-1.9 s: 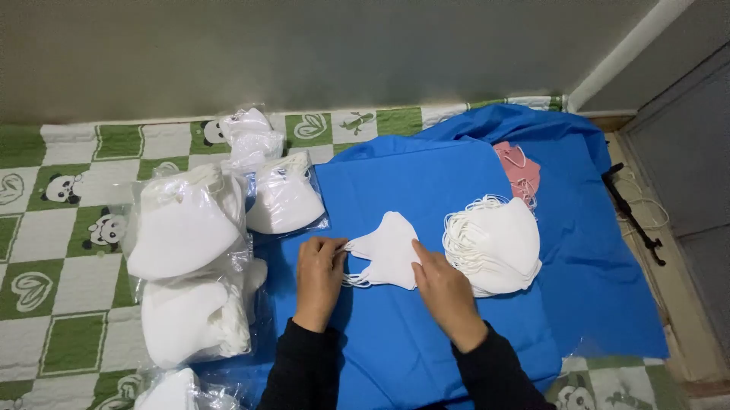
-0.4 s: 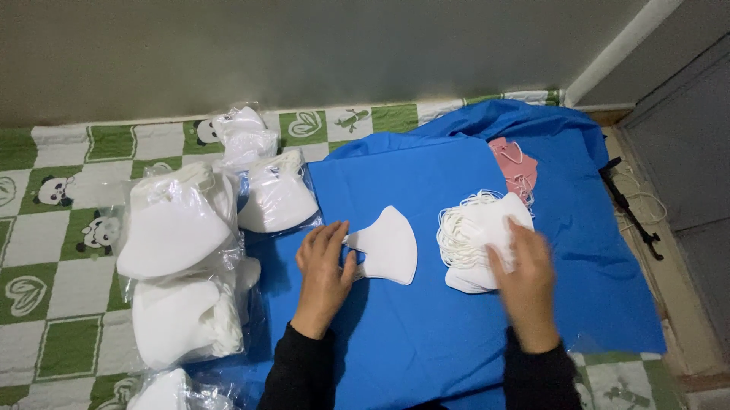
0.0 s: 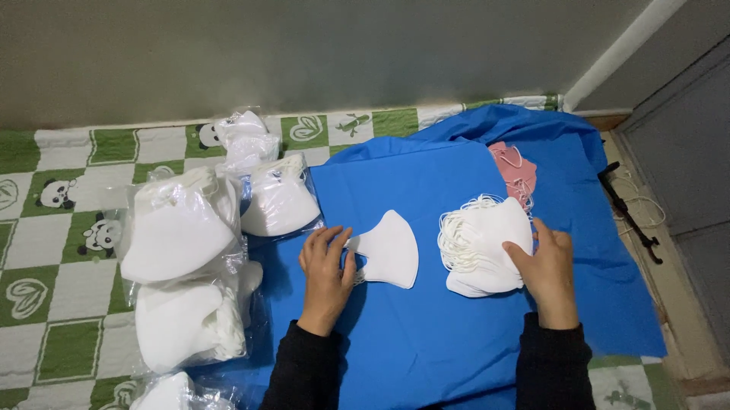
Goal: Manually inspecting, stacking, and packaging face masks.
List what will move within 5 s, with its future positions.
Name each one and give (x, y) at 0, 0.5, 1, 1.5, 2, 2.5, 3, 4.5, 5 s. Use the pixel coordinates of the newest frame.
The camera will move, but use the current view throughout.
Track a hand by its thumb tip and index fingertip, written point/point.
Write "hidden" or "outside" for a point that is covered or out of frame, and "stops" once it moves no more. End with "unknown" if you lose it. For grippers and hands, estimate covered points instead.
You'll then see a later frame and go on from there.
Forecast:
white face mask: (503, 233) (500, 237) (501, 231) (491, 241) (390, 250) (384, 251) (389, 247) (389, 247) hidden
white face mask: hidden hidden hidden hidden (503, 238) (503, 238) (503, 238) (445, 274) (389, 252)
left hand: (349, 251)/(352, 229) (352, 254)/(355, 232) (358, 254)/(360, 232) (378, 267)/(368, 233) (347, 254)/(344, 235) (342, 256)/(339, 237) (344, 257)/(340, 237) (398, 299)/(375, 230) (343, 253)/(341, 235)
right hand: (505, 242)/(537, 223) (506, 246)/(532, 227) (514, 253)/(510, 219) (513, 271)/(509, 253) (417, 265)/(413, 244) (407, 263)/(401, 243) (456, 251)/(458, 229) (475, 273)/(470, 264) (422, 259)/(410, 238)

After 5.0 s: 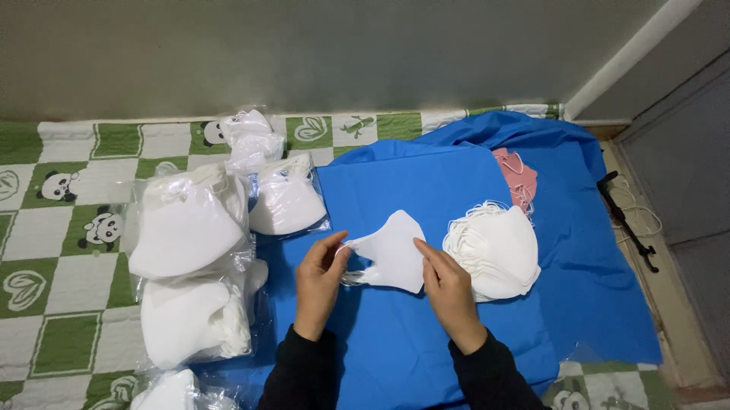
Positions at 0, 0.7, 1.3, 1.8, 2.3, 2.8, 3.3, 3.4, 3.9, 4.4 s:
white face mask: (508, 244) (508, 244) (508, 244) (513, 239) (513, 236) (466, 280) (390, 245) (388, 248) (388, 250) (393, 251)
left hand: (348, 252)/(347, 234) (341, 258)/(346, 242) (352, 256)/(344, 237) (352, 254)/(344, 237) (352, 257)/(344, 236) (387, 289)/(374, 227) (346, 251)/(346, 235) (345, 251)/(345, 236) (346, 253)/(348, 239) (350, 255)/(348, 237)
right hand: (427, 260)/(415, 239) (422, 264)/(405, 240) (509, 252)/(515, 229) (511, 254)/(547, 236) (517, 256)/(536, 247) (492, 296)/(491, 276) (413, 261)/(415, 230) (411, 263)/(414, 235) (408, 265)/(409, 241) (504, 247)/(530, 224)

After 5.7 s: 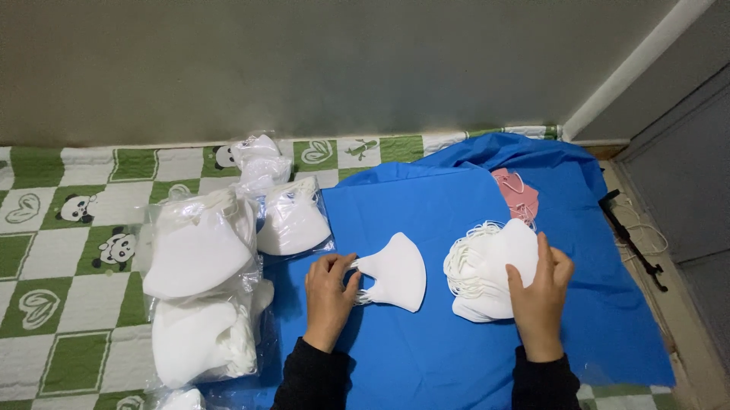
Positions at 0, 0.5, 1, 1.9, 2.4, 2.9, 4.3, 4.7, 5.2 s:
white face mask: (511, 256) (516, 258) (519, 257) (492, 279) (405, 270) (397, 270) (401, 267) (401, 267) hidden
white face mask: hidden hidden hidden hidden (513, 264) (513, 264) (525, 259) (444, 286) (401, 271)
left hand: (359, 277)/(355, 257) (358, 277)/(355, 256) (360, 277)/(355, 256) (374, 276)/(363, 250) (359, 274)/(355, 251) (353, 275)/(352, 257) (371, 277)/(367, 256) (402, 317)/(391, 255) (359, 272)/(359, 255)
right hand: (511, 269)/(542, 234) (534, 273)/(555, 245) (533, 274)/(550, 252) (528, 300)/(534, 285) (431, 280)/(434, 259) (418, 284)/(412, 259) (546, 276)/(560, 258) (479, 297)/(475, 282) (426, 283)/(431, 255)

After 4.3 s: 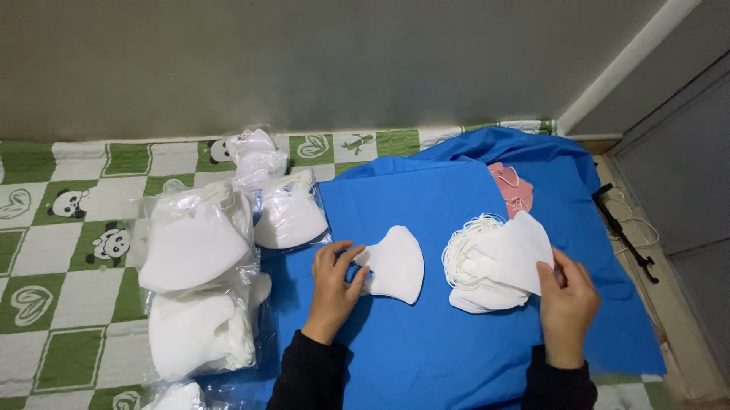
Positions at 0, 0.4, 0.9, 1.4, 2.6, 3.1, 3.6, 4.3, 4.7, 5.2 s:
white face mask: (520, 251) (440, 278) (397, 264) (396, 263) (396, 263) (396, 263) (396, 263) hidden hidden hidden
white face mask: hidden (506, 254) (506, 254) (506, 254) (506, 255) (507, 250) (505, 251) (404, 261) (392, 260) (391, 260)
left hand: (367, 270)/(363, 249) (399, 309)/(387, 248) (355, 265)/(355, 248) (372, 276)/(363, 244) (368, 270)/(364, 242) (369, 269)/(364, 243) (371, 271)/(363, 243) (360, 269)/(359, 247) (352, 266)/(349, 249) (348, 270)/(348, 249)
right hand: (540, 267)/(554, 249) (475, 289)/(470, 274) (422, 276)/(427, 248) (402, 272)/(426, 236) (505, 261)/(533, 249) (504, 261)/(531, 246) (512, 269)/(522, 262) (430, 278)/(433, 249) (415, 272)/(419, 242) (417, 279)/(411, 252)

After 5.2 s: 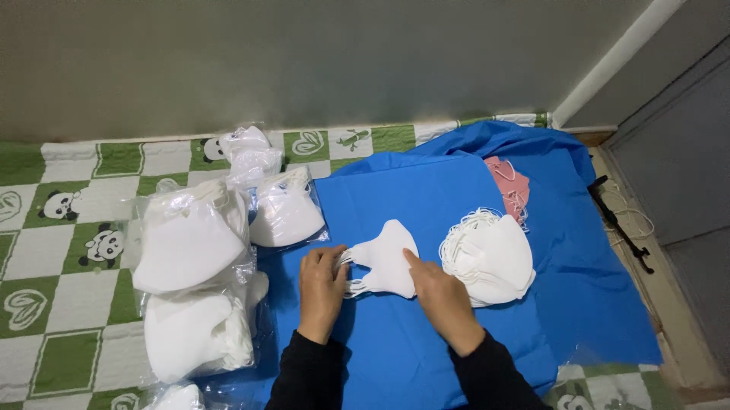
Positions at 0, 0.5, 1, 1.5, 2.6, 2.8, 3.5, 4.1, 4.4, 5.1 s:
white face mask: (503, 251) (503, 251) (507, 245) (504, 246) (397, 264) (393, 255) stops
left hand: (345, 269)/(345, 248) (355, 260)/(343, 238) (356, 262)/(349, 241) (357, 261)/(350, 241) (363, 272)/(362, 251) (350, 264)/(350, 249) (341, 270)/(347, 247) (358, 263)/(347, 239) stops
right hand: (414, 277)/(408, 251) (505, 261)/(539, 239) (511, 256)/(535, 233) (528, 246)/(533, 241) (426, 261)/(426, 246) (422, 253)/(419, 234) (417, 260)/(397, 245) (510, 254)/(538, 243) (509, 252)/(533, 239) (542, 246)/(545, 247)

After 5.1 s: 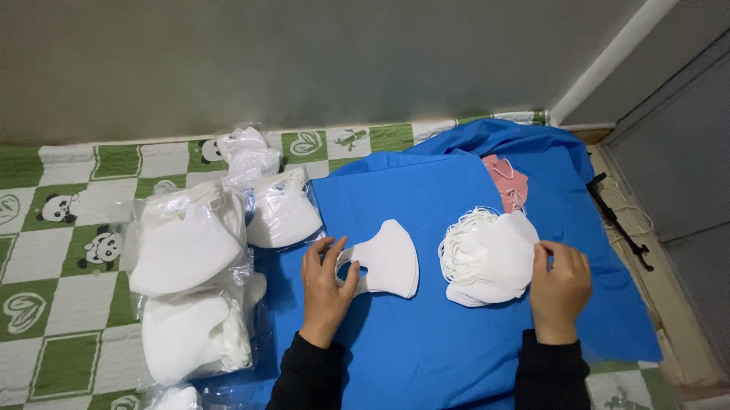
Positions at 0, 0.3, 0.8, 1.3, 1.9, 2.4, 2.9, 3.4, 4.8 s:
white face mask: (510, 247) (478, 254) (398, 258) (388, 258) (387, 259) (390, 258) (390, 258) (390, 258) hidden
white face mask: hidden hidden (499, 249) (499, 249) (499, 249) (499, 249) (502, 248) (503, 249) (388, 257)
left hand: (358, 262)/(348, 239) (376, 273)/(356, 234) (353, 268)/(351, 250) (344, 269)/(343, 249) (348, 264)/(345, 247) (350, 267)/(342, 241) (356, 264)/(342, 239) (356, 263)/(342, 238) (349, 263)/(347, 253)
right hand: (539, 244)/(542, 246) (512, 269)/(511, 253) (428, 257)/(427, 238) (411, 258)/(407, 241) (415, 256)/(402, 243) (488, 244)/(497, 227) (509, 252)/(528, 236) (519, 254)/(530, 241) (413, 262)/(413, 233)

